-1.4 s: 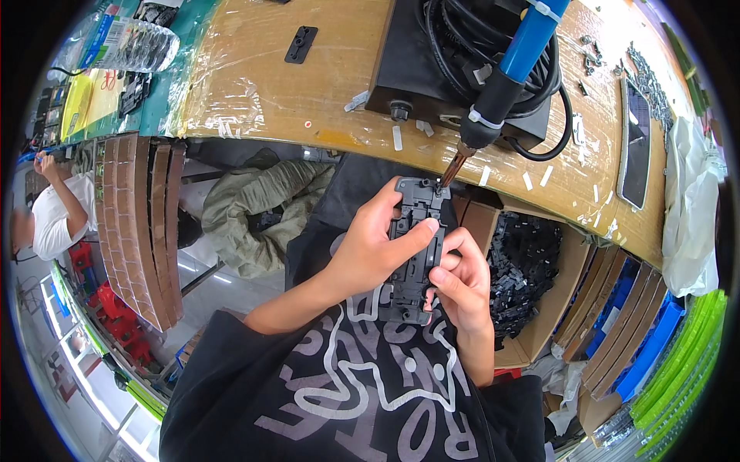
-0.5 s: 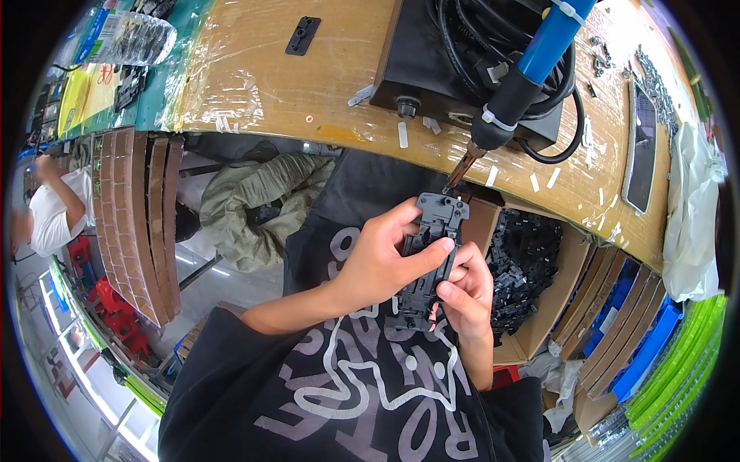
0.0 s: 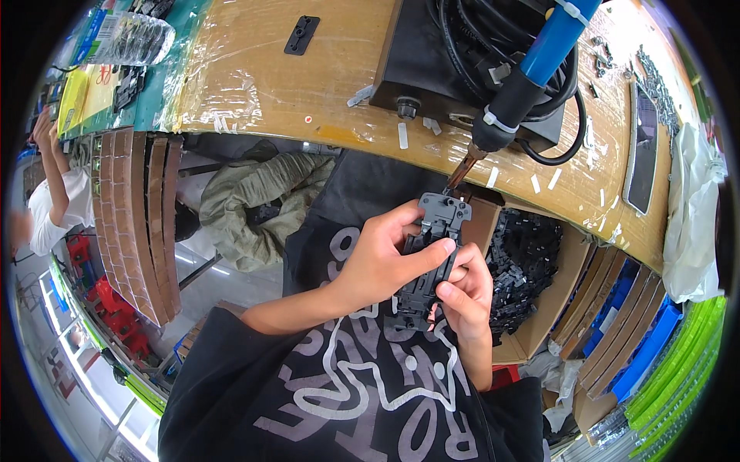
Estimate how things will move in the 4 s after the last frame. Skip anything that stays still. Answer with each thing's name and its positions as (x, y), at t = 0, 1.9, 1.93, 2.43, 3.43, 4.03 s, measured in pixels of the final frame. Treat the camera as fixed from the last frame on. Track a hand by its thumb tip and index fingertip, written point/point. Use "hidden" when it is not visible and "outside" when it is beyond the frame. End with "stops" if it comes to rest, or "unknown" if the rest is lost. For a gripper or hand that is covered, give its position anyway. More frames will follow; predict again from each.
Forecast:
black plastic toy car chassis: hidden outside outside outside outside (322, 144)
right hand: (443, 283)/(451, 269) (666, 172)/(679, 163) (666, 159)/(678, 150) (651, 115)/(656, 117) (675, 121)/(678, 115) (602, 242)/(628, 245)

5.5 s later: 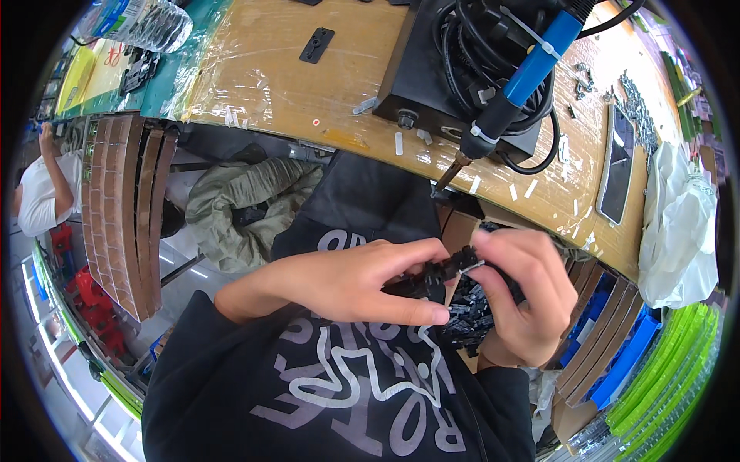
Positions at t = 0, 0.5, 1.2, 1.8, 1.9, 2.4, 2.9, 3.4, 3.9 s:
black plastic toy car chassis: (416, 281) (382, 304) (402, 260) (399, 258) (399, 258) (400, 256) (399, 251) (404, 252) (406, 255)
left hand: (440, 320)/(451, 279) (434, 265)/(450, 273) (414, 222)/(416, 211) (413, 219)/(415, 209) (413, 219)/(415, 209) (414, 216)/(415, 208) (414, 212)/(414, 203) (417, 211)/(416, 201) (416, 209)/(423, 202)
right hand: (472, 271)/(488, 232) (453, 272)/(460, 260) (414, 278)/(413, 266) (413, 273)/(411, 263) (414, 272)/(412, 263) (416, 268)/(413, 262) (414, 264)/(412, 255) (418, 266)/(416, 256) (422, 264)/(422, 258)

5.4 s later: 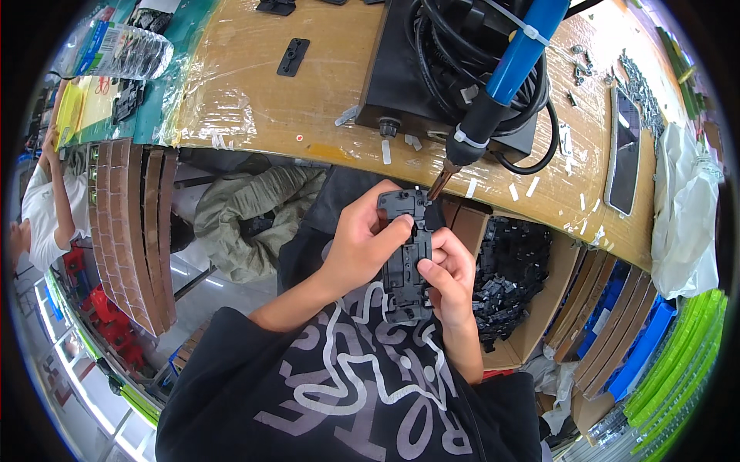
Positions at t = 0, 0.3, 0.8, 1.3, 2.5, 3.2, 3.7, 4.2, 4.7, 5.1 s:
black plastic toy car chassis: hidden hidden hidden hidden (227, 27) (207, 183) (356, 261) (373, 303) (376, 299) (370, 306)
small silver metal piece: hidden hidden hidden hidden hidden hidden (620, 240) (481, 299) (468, 283) (460, 286)
left hand: (408, 219)/(414, 208) (408, 217)/(408, 206) (285, 135)/(290, 138) outside (192, 24)/(184, 16) (161, 177)/(169, 141) (331, 296)/(290, 255) (348, 325)/(308, 285) (354, 324)/(320, 289) (353, 276)/(347, 251)
right hand: (423, 263)/(423, 255) (418, 256)/(417, 251) (519, 278)/(511, 274) (595, 279)/(600, 277) (650, 139)/(651, 140) (651, 208)/(654, 202) (622, 246)/(631, 243) (471, 303)/(500, 299) (466, 290)/(488, 284) (456, 282)/(465, 269)

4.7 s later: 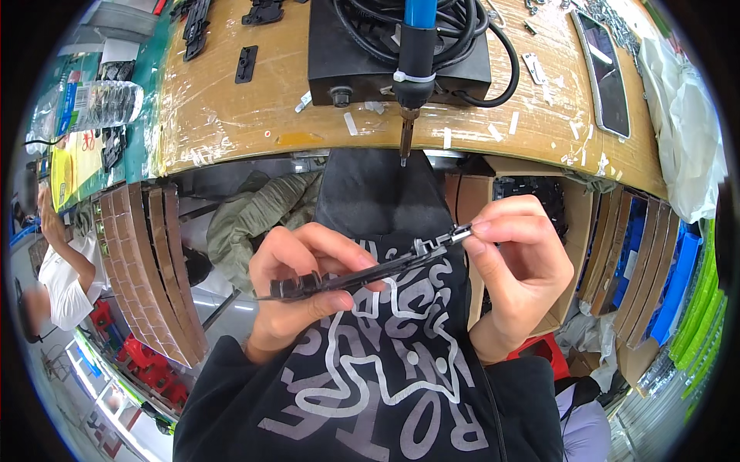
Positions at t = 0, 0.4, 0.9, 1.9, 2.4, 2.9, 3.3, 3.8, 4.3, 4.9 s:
black plastic toy car chassis: (368, 271) (368, 282) (384, 280) (396, 240) (390, 233) (394, 235) (390, 233) (386, 232) (385, 231) (496, 218)
left hand: (350, 301)/(308, 272) (345, 255)/(335, 232) (400, 243)/(414, 223) (400, 201)/(404, 182) (398, 195)/(400, 179) (401, 194)/(403, 181) (399, 190)/(401, 174) (396, 188)/(402, 172) (393, 185)/(399, 169) (369, 195)/(370, 195)
right hand: (463, 244)/(483, 230) (454, 240)/(458, 223) (427, 221)/(425, 206) (417, 277)/(417, 241) (409, 267)/(410, 236) (415, 269)/(416, 237) (411, 266)/(411, 236) (407, 264)/(405, 234) (404, 260)/(403, 234) (504, 217)/(504, 218)

